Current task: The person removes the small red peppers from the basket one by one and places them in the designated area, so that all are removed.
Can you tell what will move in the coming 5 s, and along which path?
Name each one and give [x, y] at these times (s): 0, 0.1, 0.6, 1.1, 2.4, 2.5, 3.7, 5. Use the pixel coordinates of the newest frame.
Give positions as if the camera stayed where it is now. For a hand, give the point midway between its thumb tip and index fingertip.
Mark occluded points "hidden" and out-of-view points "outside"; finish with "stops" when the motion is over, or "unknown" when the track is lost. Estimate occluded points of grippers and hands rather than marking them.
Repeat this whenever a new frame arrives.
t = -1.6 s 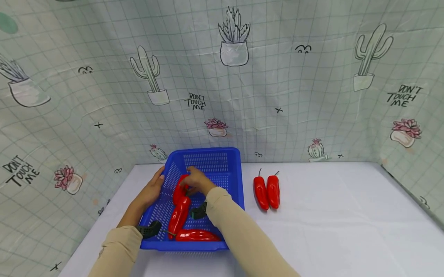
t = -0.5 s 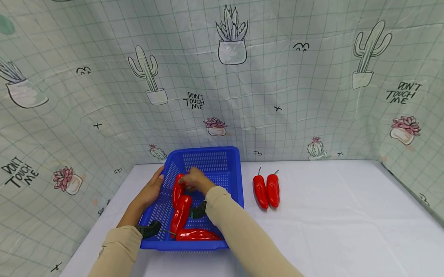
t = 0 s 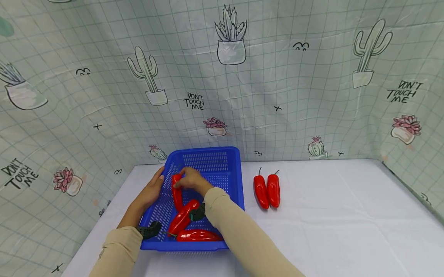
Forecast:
red chili pepper: [177, 192] [177, 191] [173, 187] [173, 187] [178, 184] [180, 183] [190, 163] [208, 155]
right hand: [180, 181] [179, 180] [176, 172] [174, 175] [176, 171] [178, 170] [188, 149] [207, 142]

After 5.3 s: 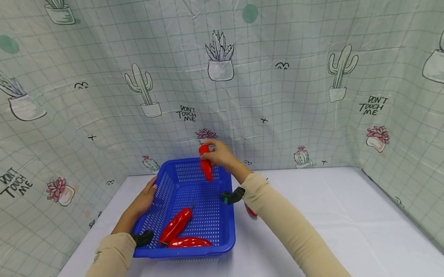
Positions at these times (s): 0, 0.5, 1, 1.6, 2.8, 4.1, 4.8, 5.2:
red chili pepper: [206, 163] [216, 164] [226, 162] [239, 164] [256, 170] [268, 182] [271, 183] [272, 185]
right hand: [205, 150] [215, 150] [225, 149] [237, 152] [255, 158] [267, 168] [271, 170] [273, 172]

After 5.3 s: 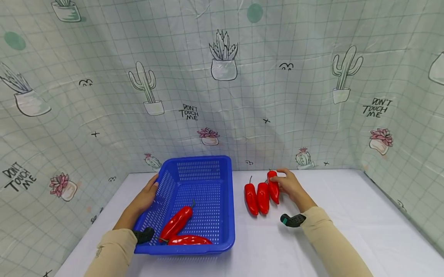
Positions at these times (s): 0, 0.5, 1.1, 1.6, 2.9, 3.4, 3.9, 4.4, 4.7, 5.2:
right hand: [274, 174] [274, 180] [275, 182] [278, 182] [279, 158] [268, 154] [254, 146] [234, 143] [221, 146] [201, 156]

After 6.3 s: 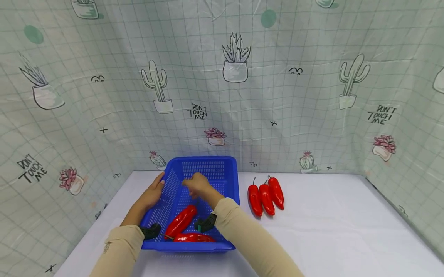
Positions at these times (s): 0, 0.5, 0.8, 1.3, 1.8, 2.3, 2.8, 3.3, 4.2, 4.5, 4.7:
red chili pepper: [181, 222] [181, 222] [178, 218] [175, 222] [171, 222] [168, 222] [174, 217] [176, 207] [183, 190] [192, 180] [201, 173]
right hand: [189, 182] [185, 196] [185, 199] [181, 207] [172, 210] [168, 208] [173, 200] [173, 192] [182, 178] [191, 167] [199, 160]

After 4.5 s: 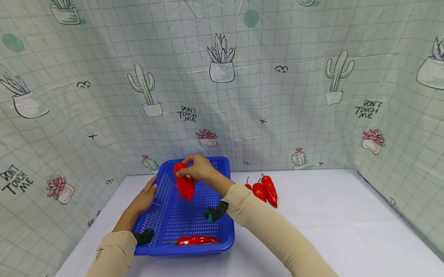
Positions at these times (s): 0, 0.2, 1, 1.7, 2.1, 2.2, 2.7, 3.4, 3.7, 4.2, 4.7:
red chili pepper: [185, 182] [193, 175] [224, 159] [247, 161] [259, 165] [261, 166] [274, 175] [277, 185] [279, 186] [279, 190] [277, 189]
right hand: [183, 169] [190, 162] [221, 147] [244, 149] [256, 152] [259, 154] [271, 164] [275, 173] [277, 174] [281, 177] [284, 176]

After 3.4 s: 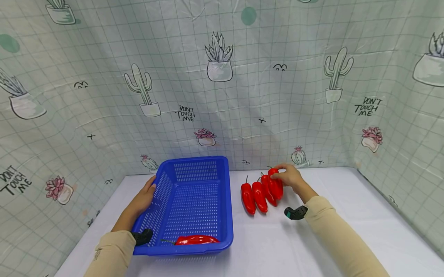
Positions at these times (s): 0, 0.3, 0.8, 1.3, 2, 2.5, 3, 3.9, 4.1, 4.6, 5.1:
right hand: [274, 172] [277, 173] [281, 176] [284, 174] [281, 161] [273, 153] [251, 148] [208, 164] [197, 175] [184, 195] [185, 224]

